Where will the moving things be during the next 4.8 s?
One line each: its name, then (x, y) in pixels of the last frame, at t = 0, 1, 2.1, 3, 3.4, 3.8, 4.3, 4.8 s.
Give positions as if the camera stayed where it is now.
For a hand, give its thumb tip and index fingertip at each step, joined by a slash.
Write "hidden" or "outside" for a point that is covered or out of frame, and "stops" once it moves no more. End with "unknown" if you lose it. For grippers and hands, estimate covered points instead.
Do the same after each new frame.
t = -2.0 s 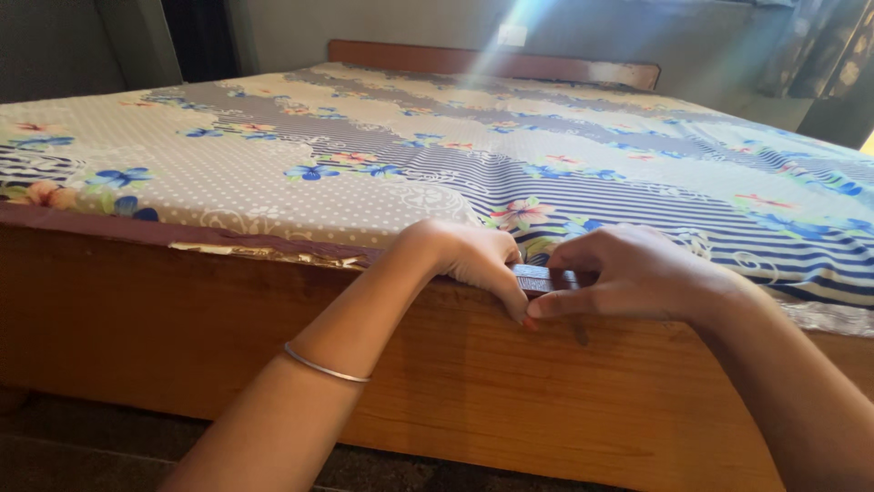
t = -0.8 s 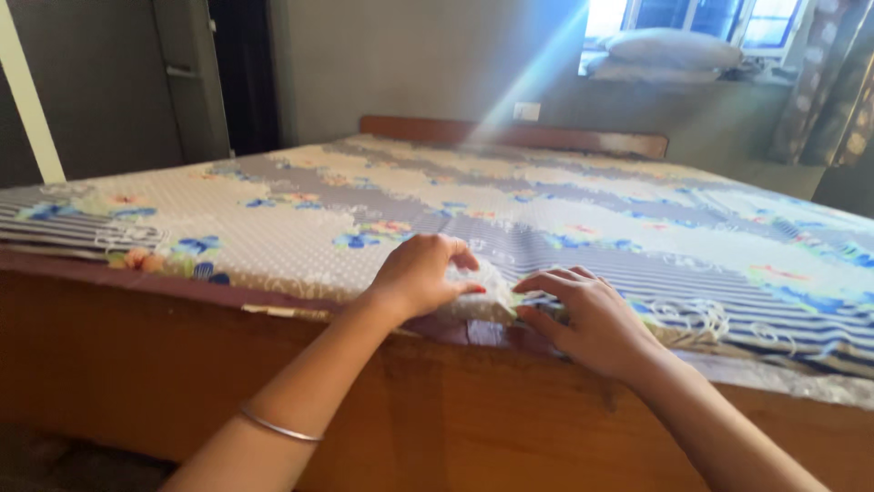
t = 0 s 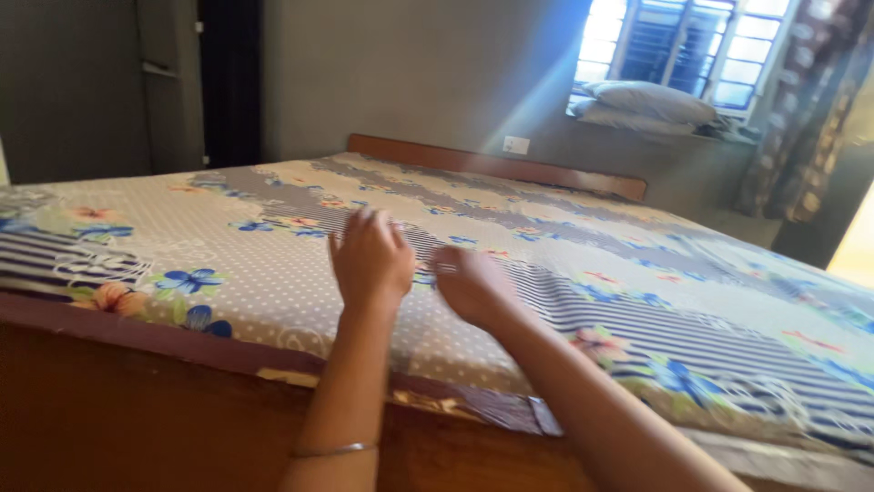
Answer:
floral and striped bedsheet: (526, 253) (540, 253) (549, 264) (544, 266) (547, 266) (543, 264) stops
left hand: (410, 239)/(398, 237) (422, 295)/(403, 297) (422, 291)/(396, 275) (402, 275)/(385, 291) (415, 289)/(389, 281) (414, 280)/(390, 273) (374, 232)/(342, 215) (420, 289)/(392, 250)
right hand: (443, 271)/(443, 269) (699, 337)/(721, 330) (666, 322)/(681, 315) (433, 296)/(446, 283) (585, 302)/(607, 291) (750, 333)/(774, 335) (401, 267)/(399, 249) (528, 287)/(542, 277)

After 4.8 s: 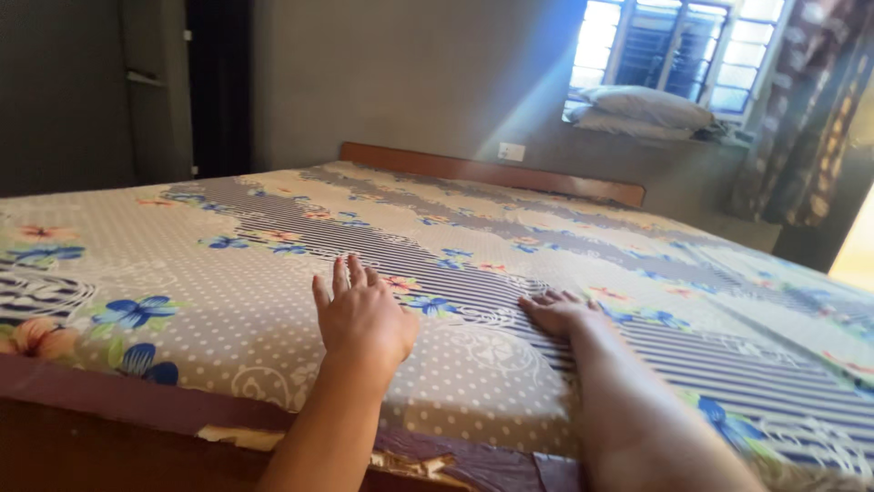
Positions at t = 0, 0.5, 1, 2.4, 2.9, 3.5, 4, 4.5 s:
floral and striped bedsheet: (539, 271) (537, 269) (590, 267) (639, 308) (617, 288) (550, 277) (619, 295) (764, 313)
left hand: (400, 307)/(368, 261) (406, 306)/(373, 286) (395, 312)/(370, 300) outside/(613, 473) outside/(615, 466) outside/(538, 463) (734, 484)/(701, 452) outside/(800, 456)
right hand: (522, 302)/(537, 290) (763, 351)/(781, 345) (676, 352)/(666, 317) outside/(655, 473) outside/(651, 469) outside/(610, 439) outside/(710, 443) outside

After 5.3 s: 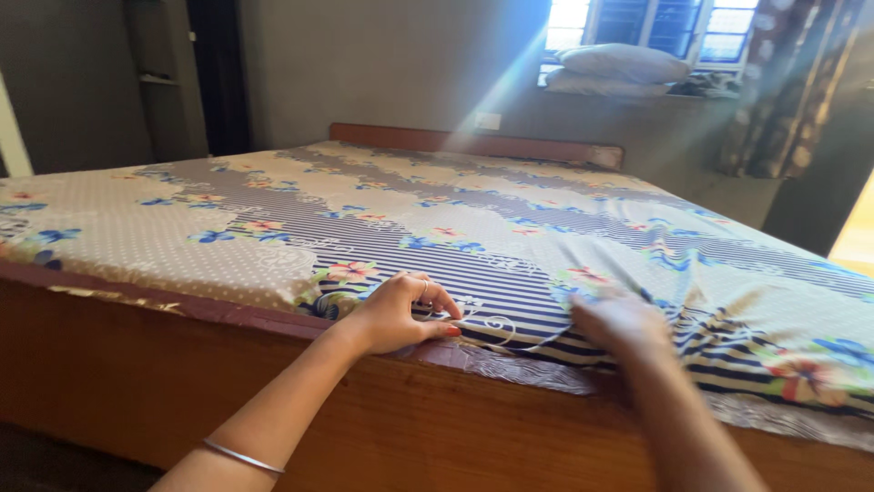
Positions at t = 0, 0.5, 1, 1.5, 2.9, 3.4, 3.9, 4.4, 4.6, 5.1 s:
floral and striped bedsheet: (451, 221) (447, 219) (428, 214) (444, 209) (532, 241) (502, 239) (519, 242) (532, 247) (532, 242) (522, 237)
left hand: (458, 333)/(456, 316) (565, 340)/(546, 307) (589, 367)/(586, 343) (581, 318)/(579, 317) (576, 294)/(559, 281) (568, 298)/(552, 278) (767, 379)/(745, 351) (815, 391)/(824, 369) (825, 415)/(834, 395) (861, 414)/(850, 399)
right hand: (574, 298)/(601, 289) (735, 327)/(774, 342) (830, 359)/outside (720, 316)/(729, 293) (767, 328)/(773, 313) (756, 338)/(792, 339) outside outside outside outside

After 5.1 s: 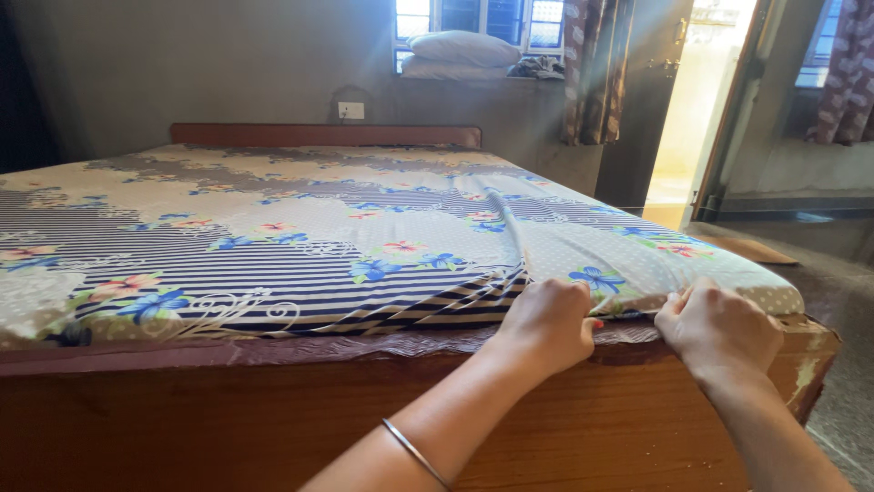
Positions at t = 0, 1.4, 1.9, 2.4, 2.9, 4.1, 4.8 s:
floral and striped bedsheet: (321, 220) (327, 219) (323, 218) (302, 219) (321, 215) (243, 220) (248, 224)
left hand: (582, 324)/(578, 314) (393, 267)/(369, 246) (379, 261)/(368, 260) (440, 287)/(431, 281) (482, 307)/(481, 307) (337, 376)/(325, 321) (334, 374)/(341, 334)
right hand: (672, 301)/(689, 309) (558, 258)/(599, 255) (589, 258)/(605, 263) (526, 290)/(522, 275) (532, 305)/(527, 301) (340, 403)/(347, 313) (324, 385)/(359, 335)

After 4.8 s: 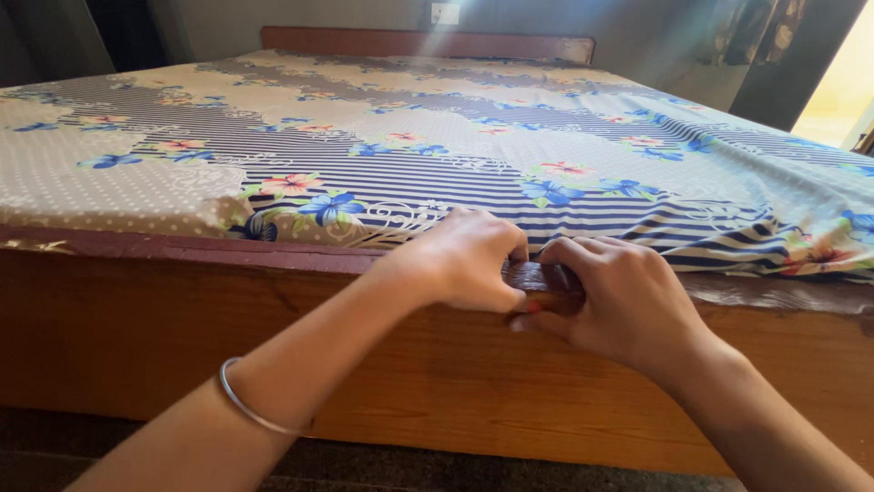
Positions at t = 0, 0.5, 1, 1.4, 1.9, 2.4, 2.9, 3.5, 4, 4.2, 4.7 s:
floral and striped bedsheet: (423, 131) (422, 120) (406, 118) (412, 114) (387, 115) (380, 118) (395, 114) (383, 115) (474, 111) (530, 122) (672, 140)
left hand: (517, 312)/(512, 269) (507, 300)/(498, 252) (451, 309)/(440, 270) (460, 308)/(456, 265) (395, 311)/(370, 257) (381, 314)/(359, 275) (525, 276)/(491, 239) (604, 284)/(560, 272) (667, 260)/(648, 249) (711, 257)/(692, 247) (722, 265)/(709, 257)
right hand: (511, 324)/(545, 271) (539, 317)/(547, 259) (493, 309)/(508, 256) (490, 315)/(521, 263) (474, 317)/(517, 265) (475, 309)/(513, 270) (593, 338)/(603, 261) (591, 305)/(582, 258) (745, 258)/(730, 235) (769, 255)/(754, 246) (791, 262)/(780, 259)

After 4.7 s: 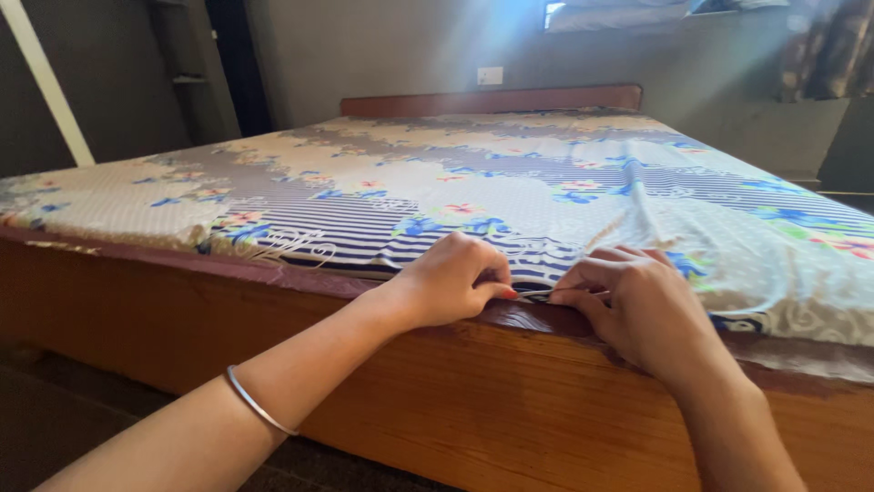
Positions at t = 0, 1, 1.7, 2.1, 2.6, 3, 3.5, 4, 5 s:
floral and striped bedsheet: (444, 180) (404, 163) (421, 172) (482, 156) (549, 182) (528, 164) (489, 174) (477, 176) (421, 156)
left hand: (510, 292)/(504, 285) (706, 313)/(710, 295) (846, 298)/(810, 267) outside outside outside outside outside (562, 266)/(541, 243)
right hand: (557, 292)/(556, 290) (781, 310)/(781, 295) outside outside outside outside outside outside (630, 289)/(627, 264)

